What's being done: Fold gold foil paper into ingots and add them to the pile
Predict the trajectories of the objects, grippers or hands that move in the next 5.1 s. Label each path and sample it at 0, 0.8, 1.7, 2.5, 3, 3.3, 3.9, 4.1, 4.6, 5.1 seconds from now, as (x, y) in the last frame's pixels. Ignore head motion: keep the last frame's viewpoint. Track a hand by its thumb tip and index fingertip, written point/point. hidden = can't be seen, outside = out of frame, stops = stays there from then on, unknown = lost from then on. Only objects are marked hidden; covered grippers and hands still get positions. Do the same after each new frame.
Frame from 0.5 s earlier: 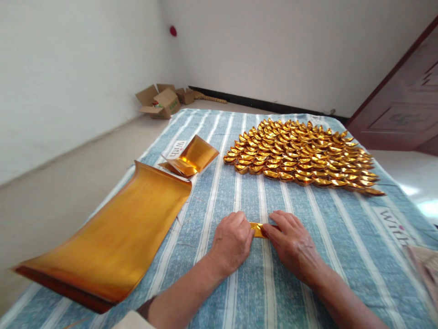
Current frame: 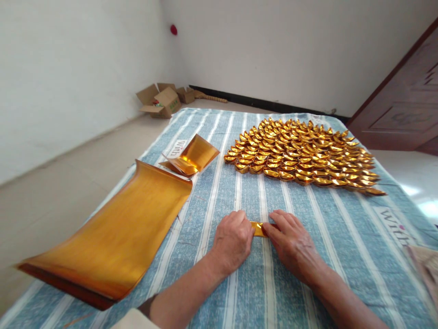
left hand: (250, 227)/(248, 234) (251, 226)/(247, 234) (243, 227)/(248, 229) (262, 270)/(267, 232) (262, 272)/(267, 233) (260, 271)/(266, 234) (261, 273)/(266, 233) (258, 273)/(263, 232) (246, 268)/(249, 234) (258, 273)/(258, 234)
right hand: (271, 230)/(264, 229) (270, 230)/(263, 228) (269, 231)/(263, 228) (270, 230)/(263, 228) (270, 230)/(264, 227) (273, 233)/(269, 224) (268, 246)/(262, 231) stops

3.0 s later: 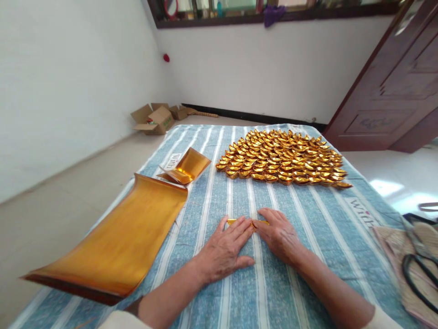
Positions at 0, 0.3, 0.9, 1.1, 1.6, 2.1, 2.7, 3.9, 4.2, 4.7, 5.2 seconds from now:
small gold foil paper piece: (249, 222) (253, 225) (250, 223) (250, 223) (247, 226) (249, 225) (250, 223) (258, 228) (254, 227) (251, 229) (248, 233)
left hand: (254, 264)/(256, 229) (252, 264)/(255, 230) (253, 265)/(255, 229) (250, 266)/(253, 229) (239, 262)/(241, 232) (250, 265)/(249, 232) (261, 264)/(258, 229) (252, 233)/(255, 234) (248, 222)/(247, 228) (241, 225)/(243, 227) (241, 231)/(243, 232)
right hand: (259, 226)/(254, 224) (261, 229)/(258, 222) (258, 241)/(252, 229) (258, 241)/(253, 229) (258, 241)/(253, 230) (259, 240)/(253, 230) (258, 240)/(252, 230) (271, 230)/(266, 230) (265, 226)/(267, 221) (260, 227)/(262, 222) (259, 229)/(260, 220)

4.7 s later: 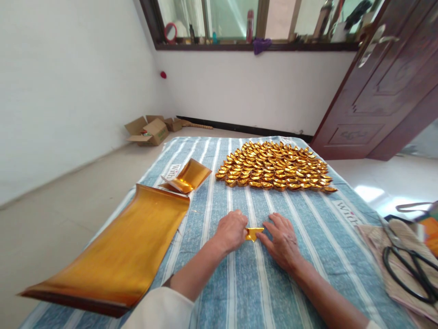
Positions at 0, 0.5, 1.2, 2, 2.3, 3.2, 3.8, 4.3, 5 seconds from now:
left hand: (243, 230)/(245, 232) (243, 235)/(245, 236) (252, 237)/(248, 244) (251, 242)/(253, 245) (252, 243)/(252, 245) (247, 242)/(253, 238) (248, 240)/(250, 225) (246, 239)/(248, 222) (247, 239)/(246, 220)
right hand: (260, 231)/(262, 226) (260, 233)/(260, 224) (261, 245)/(256, 249) (259, 248)/(251, 247) (259, 247)/(254, 248) (255, 239)/(255, 245) stops

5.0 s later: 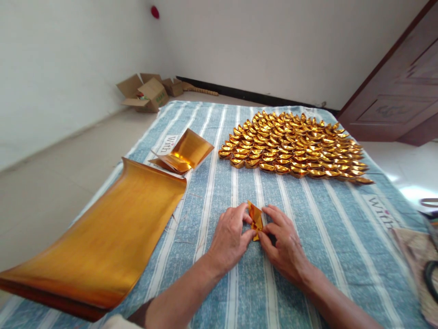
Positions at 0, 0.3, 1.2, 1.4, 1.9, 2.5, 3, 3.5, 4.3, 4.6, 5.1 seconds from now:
left hand: (251, 231)/(252, 211) (251, 232)/(253, 208) (251, 233)/(258, 222) (254, 236)/(257, 223) (253, 234)/(258, 222) (252, 232)/(260, 222) (252, 228)/(258, 220) (251, 227)/(256, 214) (251, 226)/(253, 226) stops
right hand: (262, 232)/(261, 238) (263, 232)/(260, 236) (265, 241)/(264, 241) (266, 241)/(258, 239) (262, 237)/(257, 238) (261, 233)/(259, 238) stops

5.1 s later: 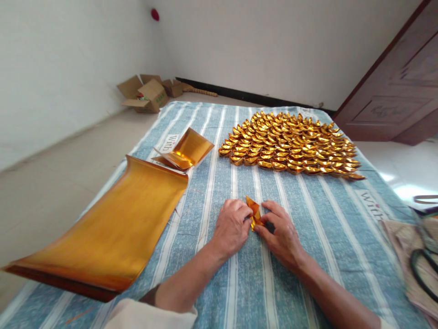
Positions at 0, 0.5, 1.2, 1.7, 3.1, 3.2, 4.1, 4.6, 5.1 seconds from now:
small gold foil paper piece: (254, 212) (255, 213) (256, 208) (257, 209) (254, 214) (254, 211) (236, 197) (235, 198) (233, 211)
left hand: (250, 219)/(254, 220) (250, 219)/(254, 219) (252, 215)/(254, 215) (253, 213)/(254, 215) (248, 202)/(246, 192) (247, 202)/(245, 192) (237, 195)/(234, 195) (229, 185)/(233, 195) (230, 192)/(232, 195)
right hand: (258, 224)/(258, 226) (262, 221)/(263, 225) (256, 222)/(260, 221) (253, 223)/(262, 223) (255, 224)/(257, 229) (255, 224)/(256, 228) (234, 215)/(231, 217) (234, 215)/(235, 221) (234, 230)/(226, 230)

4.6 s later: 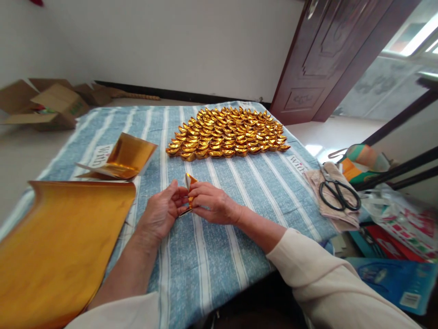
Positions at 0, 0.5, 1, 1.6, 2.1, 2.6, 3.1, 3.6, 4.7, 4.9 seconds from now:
small gold foil paper piece: (189, 192) (188, 203) (187, 200) (189, 197) (190, 196) (190, 197) (196, 198) (202, 203) stops
left hand: (180, 183)/(187, 190) (182, 188)/(186, 191) (183, 191)/(186, 194) (185, 192)/(189, 194) (190, 193)/(194, 198) (195, 200)/(194, 199) (194, 200)/(196, 202) (198, 201)/(206, 203) (199, 206)/(204, 201) (200, 209)/(204, 201)
right hand: (190, 208)/(192, 213) (189, 219)/(181, 221) (193, 216)/(191, 217) (196, 203)/(203, 209) (196, 205)/(201, 208) (195, 208)/(201, 207) (200, 203)/(201, 196) (206, 201)/(200, 207) (206, 211)/(201, 215) (205, 211)/(201, 214)

